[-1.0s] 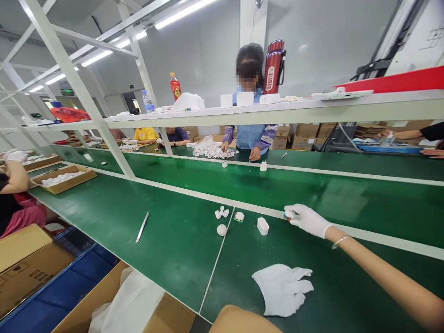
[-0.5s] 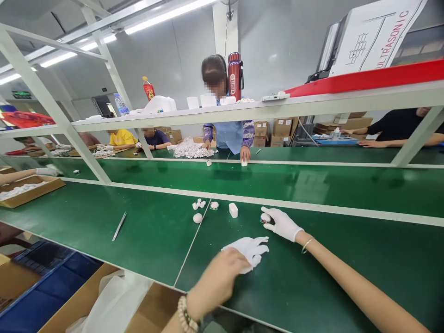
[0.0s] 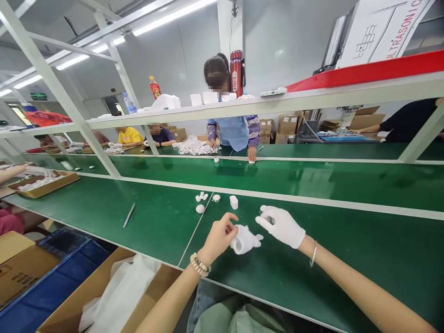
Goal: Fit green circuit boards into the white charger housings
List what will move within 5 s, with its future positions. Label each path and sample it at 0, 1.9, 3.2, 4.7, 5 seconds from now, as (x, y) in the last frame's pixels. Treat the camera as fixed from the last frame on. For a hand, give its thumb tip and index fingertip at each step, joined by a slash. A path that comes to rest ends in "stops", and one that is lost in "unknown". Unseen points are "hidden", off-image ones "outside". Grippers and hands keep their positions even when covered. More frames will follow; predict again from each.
green circuit board with white pad: (266, 219) (266, 219) (258, 214) (244, 232) (239, 227)
white charger housing: (234, 202) (234, 202) (235, 207) (237, 215) (233, 205)
left hand: (237, 227)/(240, 224) (225, 195)/(227, 187) (241, 209)/(237, 199) (234, 213)/(236, 196) (231, 206)/(228, 188)
right hand: (258, 218)/(262, 225) (220, 247)/(224, 248) (257, 208)/(257, 207) (245, 219)/(244, 214) (243, 227)/(237, 204)

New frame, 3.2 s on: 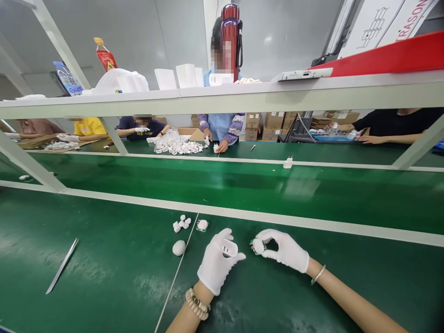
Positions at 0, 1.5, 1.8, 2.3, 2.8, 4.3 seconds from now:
green circuit board with white pad: (257, 246) (244, 287) (236, 278) (250, 290) (250, 322) (249, 291)
white charger housing: (230, 249) (237, 281) (232, 271) (243, 290) (247, 314) (248, 292)
left hand: (238, 252)/(232, 235) (231, 267)/(234, 247) (226, 261)/(222, 242) (249, 287)/(232, 242) (265, 320)/(248, 254) (264, 308)/(236, 242)
right hand: (262, 252)/(262, 248) (250, 291)/(249, 284) (246, 302)/(237, 264) (247, 299)/(235, 252) (249, 315)/(231, 290) (246, 279)/(245, 282)

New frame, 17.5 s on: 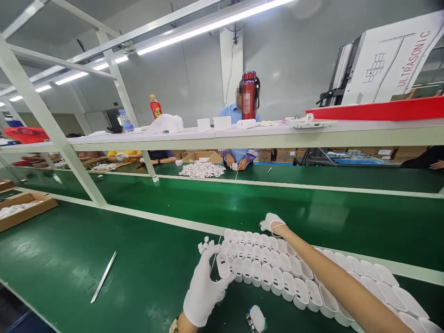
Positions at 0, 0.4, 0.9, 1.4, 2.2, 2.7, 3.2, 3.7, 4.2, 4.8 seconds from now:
white charger housing: (223, 265) (266, 272) (270, 279) (271, 280) (274, 296) (286, 315) (287, 311) (289, 308) (289, 316) (280, 307)
green circuit board with white pad: hidden (283, 255) (284, 289) (282, 298) (271, 306) (285, 323) (287, 326) (287, 325) (288, 329) (281, 316)
left hand: (228, 274)/(221, 251) (268, 285)/(265, 259) (278, 297)/(267, 262) (274, 298)/(268, 267) (286, 322)/(264, 262) outside/(270, 272) outside/(271, 271) unknown

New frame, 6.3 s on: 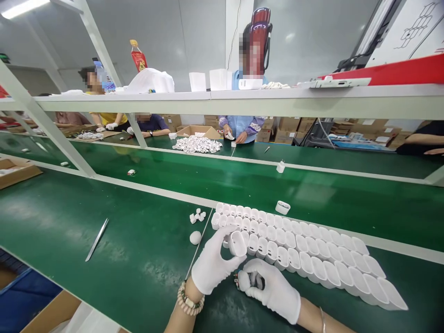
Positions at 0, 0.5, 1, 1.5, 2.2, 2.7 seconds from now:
green circuit board with white pad: (242, 280) (269, 261) (267, 265) (265, 264) (265, 267) (267, 298)
white charger housing: (237, 243) (250, 260) (253, 262) (256, 261) (258, 264) (266, 291)
left hand: (241, 254)/(239, 229) (252, 270)/(255, 239) (254, 273)/(257, 240) (260, 274)/(257, 237) (260, 276)/(254, 237) (265, 291)/(269, 247)
right hand: (245, 285)/(246, 285) (277, 270)/(271, 262) (278, 278)/(273, 277) (277, 282)/(266, 265) (263, 282)/(259, 244) (261, 293)/(244, 255)

